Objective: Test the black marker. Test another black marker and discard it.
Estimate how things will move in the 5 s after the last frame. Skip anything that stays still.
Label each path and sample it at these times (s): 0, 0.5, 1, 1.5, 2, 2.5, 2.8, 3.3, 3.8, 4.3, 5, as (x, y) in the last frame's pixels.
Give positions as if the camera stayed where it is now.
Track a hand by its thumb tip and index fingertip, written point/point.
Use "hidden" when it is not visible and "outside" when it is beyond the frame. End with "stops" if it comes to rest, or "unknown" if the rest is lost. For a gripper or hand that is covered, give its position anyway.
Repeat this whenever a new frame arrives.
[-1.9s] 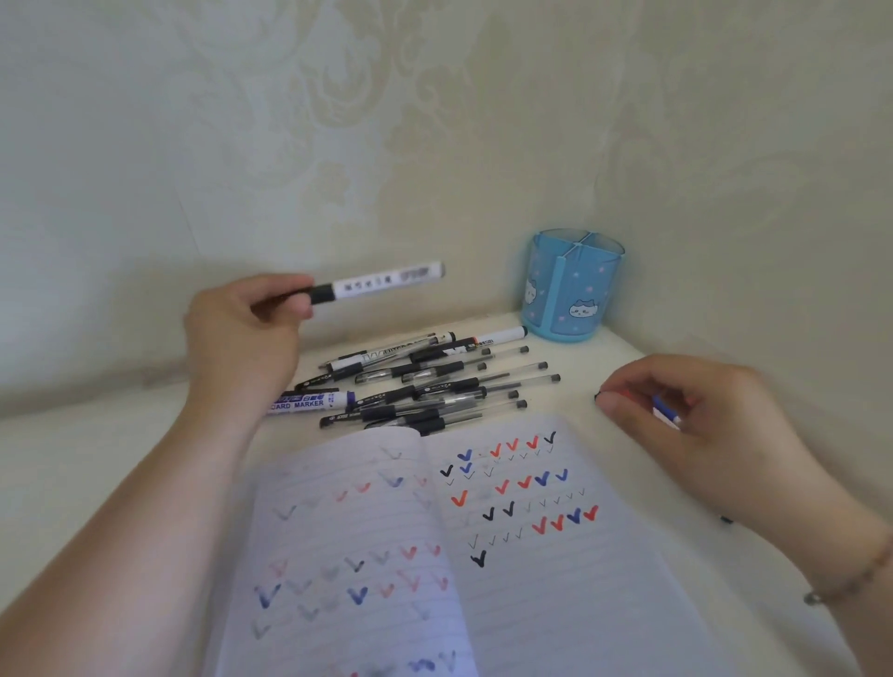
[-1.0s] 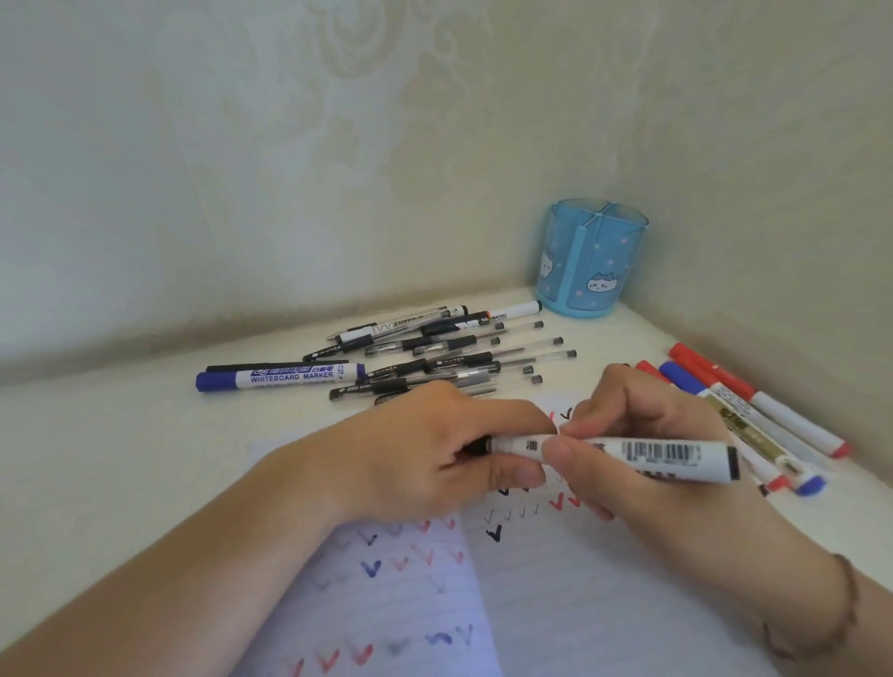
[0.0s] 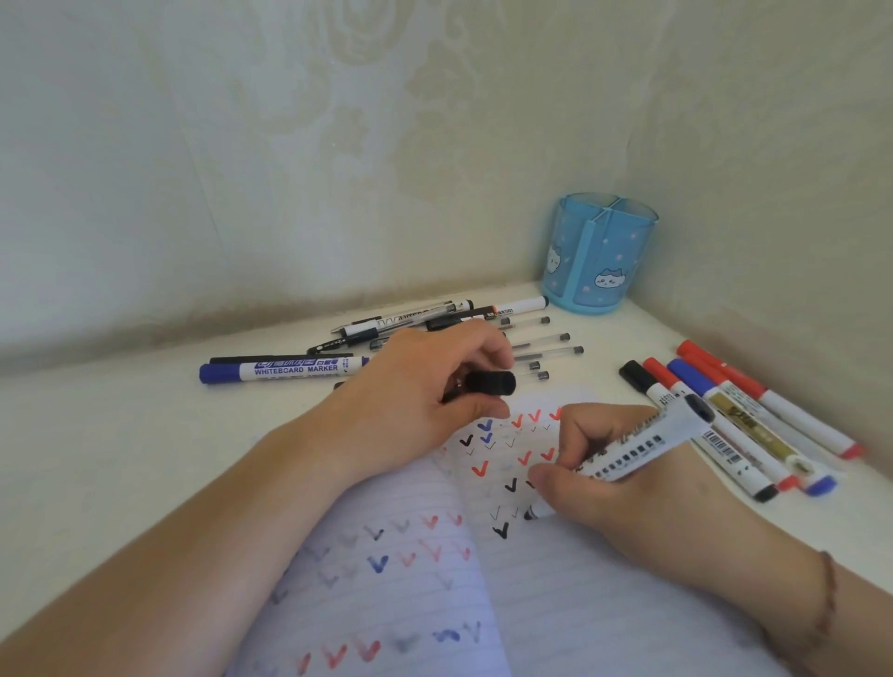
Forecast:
white marker with black cap: (624, 455) (658, 401) (621, 405) (570, 372) (607, 349) hidden outside hidden hidden hidden hidden
blue whiteboard marker: (282, 370) (282, 370) (282, 370) (282, 370) (282, 370) (282, 370) (282, 370) (282, 370) (282, 370) (297, 367) (629, 399)
left hand: (514, 408)/(512, 370) (520, 406)/(524, 382) (542, 390)/(544, 385) (517, 376)/(516, 348) (355, 280)/(362, 293) unknown
right hand: (523, 467)/(590, 493) (630, 394)/(598, 392) (595, 389)/(590, 403) (579, 365)/(609, 341) (675, 260)/(675, 282) unknown

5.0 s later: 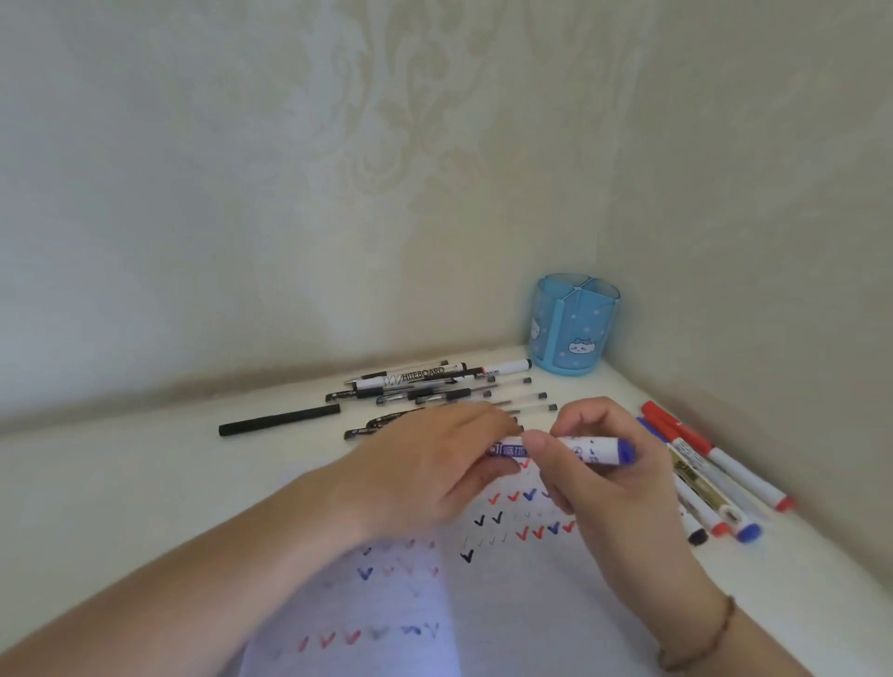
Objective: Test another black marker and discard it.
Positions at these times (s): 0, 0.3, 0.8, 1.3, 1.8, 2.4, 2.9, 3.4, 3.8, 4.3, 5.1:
blue whiteboard marker: (551, 449) (559, 492) (536, 526) (564, 510) (532, 474) (530, 491) (520, 466) (498, 461) (475, 463) (482, 469) (633, 437)
left hand: (523, 458)/(509, 441) (497, 488)/(497, 487) (502, 516)/(478, 523) (508, 494)/(496, 501) (448, 432)/(471, 417) (476, 451)/(485, 401) (479, 464)/(471, 441) (488, 466)/(490, 450) (484, 449)/(476, 468) (477, 450)/(474, 472) (413, 408)/(411, 394)
right hand: (526, 439)/(552, 444) (486, 482)/(530, 486) (474, 510)/(524, 535) (457, 482)/(503, 487) (529, 452)/(533, 472) (485, 495)/(536, 521) (504, 451)/(548, 487) (523, 467)/(519, 461) (516, 446)/(519, 467) (488, 488)/(487, 463) (642, 443)/(653, 436)

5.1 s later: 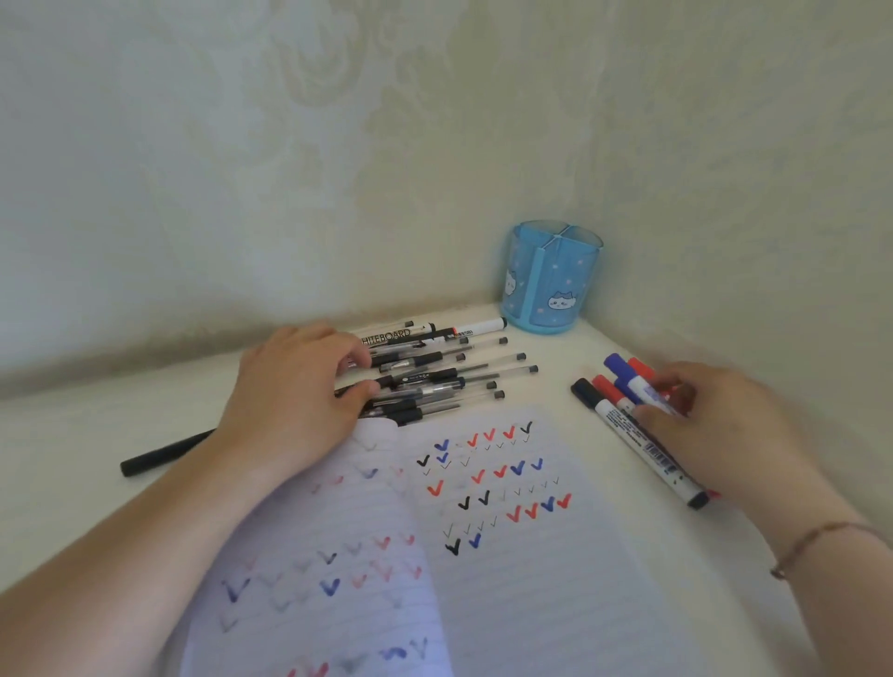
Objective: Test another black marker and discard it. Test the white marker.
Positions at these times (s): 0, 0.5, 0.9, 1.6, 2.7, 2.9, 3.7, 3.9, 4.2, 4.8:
blue whiteboard marker: (653, 399) (590, 388) stops
white whiteboard marker with white cap: (388, 336) (369, 339) (358, 340) (354, 303) (594, 488) (592, 439) (582, 458) (614, 427) (577, 431) (561, 454)
left hand: (375, 376)/(373, 360) (326, 349)/(329, 339) (323, 361)/(328, 343) (313, 300)/(331, 300) (487, 468)/(502, 433) (404, 365)/(439, 337) (462, 434)/(459, 412) (469, 439)/(465, 417) (477, 444)/(475, 418) (490, 442)/(485, 442)
right hand: (632, 403)/(642, 395) (625, 391)/(625, 378) (608, 385)/(611, 379) (581, 389)/(584, 389) (539, 478)/(534, 475) (510, 440)/(531, 448) (522, 457)/(570, 481) (546, 405)/(583, 439) (562, 430)/(534, 422) (537, 443)/(514, 445)

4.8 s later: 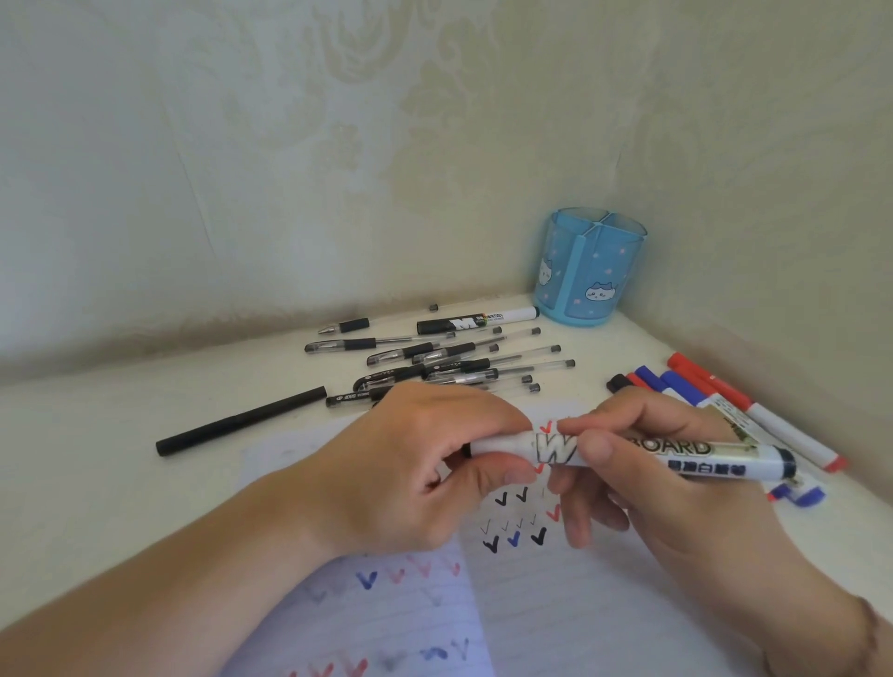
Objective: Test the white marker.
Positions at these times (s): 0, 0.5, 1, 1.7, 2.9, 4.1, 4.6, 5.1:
white whiteboard marker with white cap: (628, 454) (563, 435) (628, 382) (721, 420) stops
black-and-white marker: (477, 320) (477, 320) (477, 320) (477, 320) (519, 351) (690, 438) (674, 467) (720, 447)
left hand: (539, 437)/(530, 437) (494, 409)/(496, 398) (523, 417)/(519, 338) (450, 365)/(443, 352) (463, 347)/(470, 348) (461, 365)/(485, 318) (502, 451)/(501, 387) (514, 445)/(504, 406)
right hand: (605, 441)/(570, 442) (578, 446)/(544, 418) (626, 387)/(615, 387) (701, 377)/(717, 388) (518, 330)/(539, 339) (561, 435)/(605, 459) (571, 467)/(620, 495) (590, 433)/(637, 460)

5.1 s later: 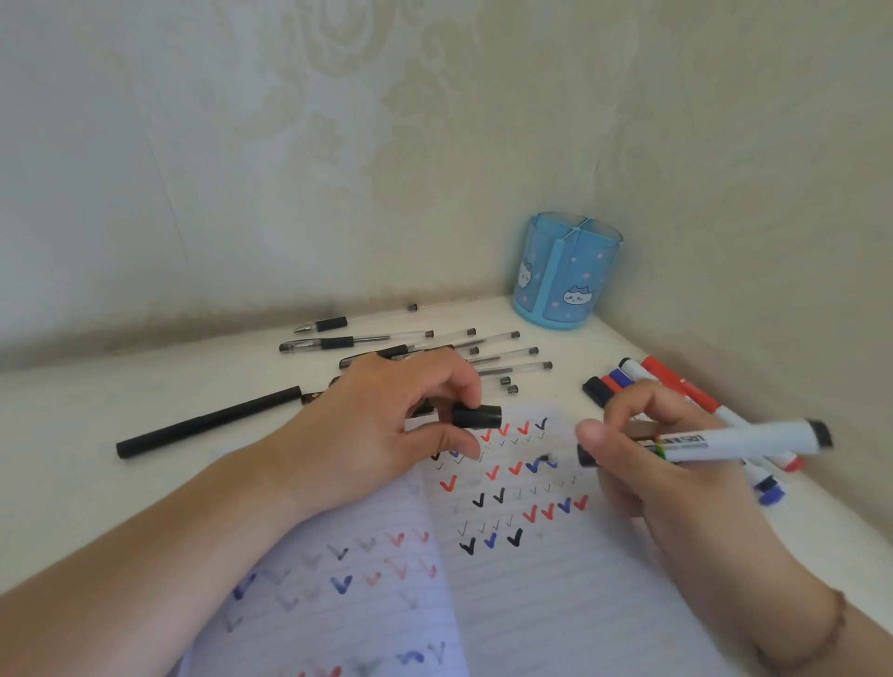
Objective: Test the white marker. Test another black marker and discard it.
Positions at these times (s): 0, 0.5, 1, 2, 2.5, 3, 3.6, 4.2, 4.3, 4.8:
black-and-white marker: (691, 447) (637, 435) (618, 453) (646, 477) hidden hidden hidden hidden hidden hidden
slim all-black pen: (209, 422) (209, 422) (209, 422) (209, 422) (209, 422) (209, 422) (209, 422) (311, 339) (375, 313) (600, 399)
left hand: (492, 445)/(483, 406) (514, 417)/(503, 387) (512, 432)/(497, 422) (73, 350)/(84, 354) unknown
right hand: (567, 433)/(611, 459) (634, 450)/(612, 421) (602, 431)/(590, 445) (755, 313)/(658, 385) unknown

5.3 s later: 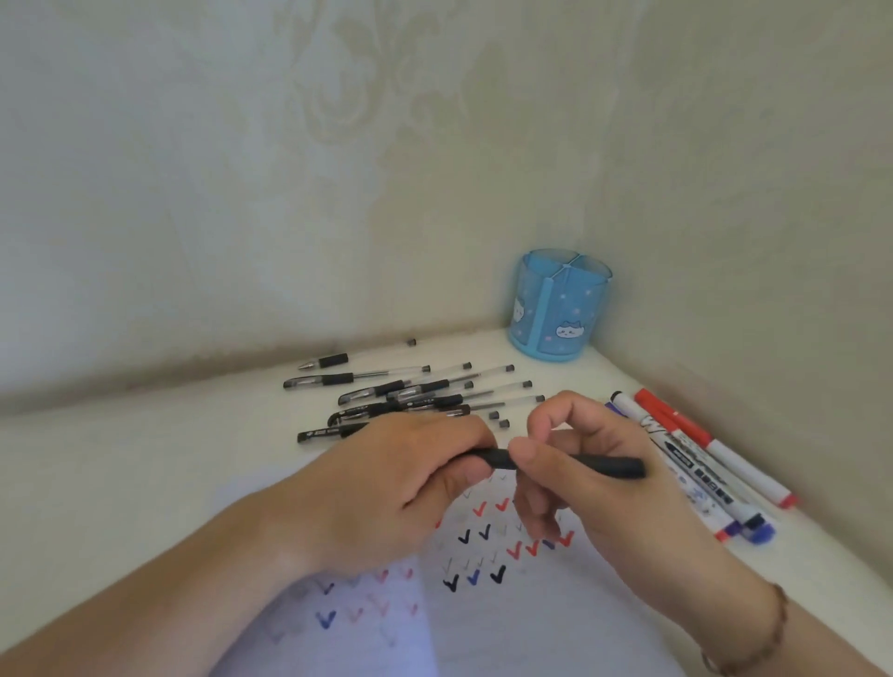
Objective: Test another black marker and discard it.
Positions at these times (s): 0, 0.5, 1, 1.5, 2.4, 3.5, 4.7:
slim all-black pen: (558, 462) (605, 468) (582, 489) (601, 439) (568, 476) outside hidden
left hand: (496, 456)/(493, 468) (452, 434)/(459, 442) (469, 463)/(466, 473) (478, 457)/(480, 437) (509, 473)/(507, 474) outside (216, 468)/(231, 446)
right hand: (516, 448)/(534, 459) (499, 480)/(555, 505) (518, 514)/(563, 530) (566, 428)/(556, 441) (535, 445)/(497, 511) outside (490, 417)/(483, 406)

